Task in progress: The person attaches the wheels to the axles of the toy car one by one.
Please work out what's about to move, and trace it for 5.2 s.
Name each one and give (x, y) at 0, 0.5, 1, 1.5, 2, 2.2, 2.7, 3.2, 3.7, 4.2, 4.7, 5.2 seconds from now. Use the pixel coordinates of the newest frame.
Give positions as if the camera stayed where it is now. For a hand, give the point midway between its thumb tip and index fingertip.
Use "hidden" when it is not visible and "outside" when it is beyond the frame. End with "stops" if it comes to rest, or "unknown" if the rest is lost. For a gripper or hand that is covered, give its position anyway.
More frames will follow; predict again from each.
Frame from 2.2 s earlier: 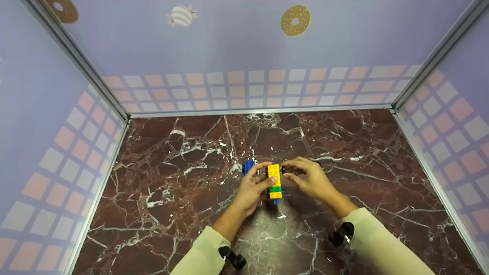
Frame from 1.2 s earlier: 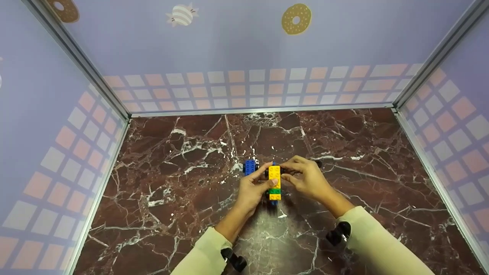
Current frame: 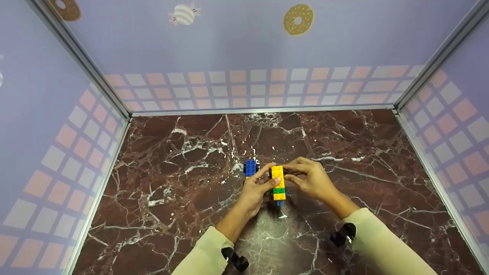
small black toy wheel: (285, 172) (286, 171) (286, 172) (286, 172) (286, 171) (286, 171) (279, 167) stops
left hand: (274, 168) (277, 173) (277, 177) (277, 177) (277, 176) (277, 176) (271, 173) stops
right hand: (281, 169) (281, 168) (282, 169) (281, 169) (281, 169) (281, 169) (292, 167) (309, 162) (313, 166) (316, 170) (313, 165) (304, 163)

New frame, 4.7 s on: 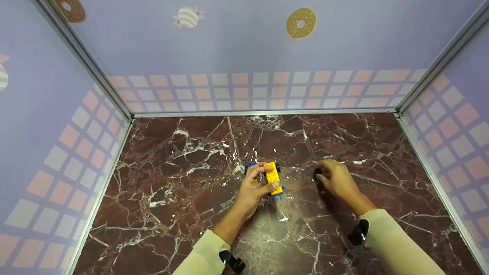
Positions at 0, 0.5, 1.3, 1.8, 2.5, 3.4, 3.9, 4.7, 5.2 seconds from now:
small black toy wheel: (317, 173) (309, 170) (299, 171) (294, 174) (289, 182) (285, 186) stops
right hand: (315, 168) (306, 166) (296, 168) (291, 172) (285, 180) (282, 181) stops

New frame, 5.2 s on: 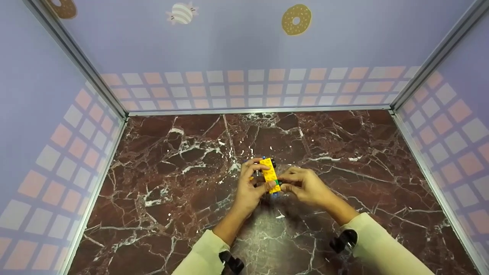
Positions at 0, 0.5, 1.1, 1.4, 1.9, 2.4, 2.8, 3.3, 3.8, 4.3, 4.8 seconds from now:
yellow and green brick toy car: (270, 176) (271, 177) (272, 176) (272, 176) (272, 177) (275, 179) (277, 180) (277, 180) (281, 179) (286, 177) (287, 178)
small black toy wheel: (274, 165) (275, 165) (276, 165) (276, 165) (276, 166) (280, 169) (281, 172) (282, 172) hidden hidden hidden

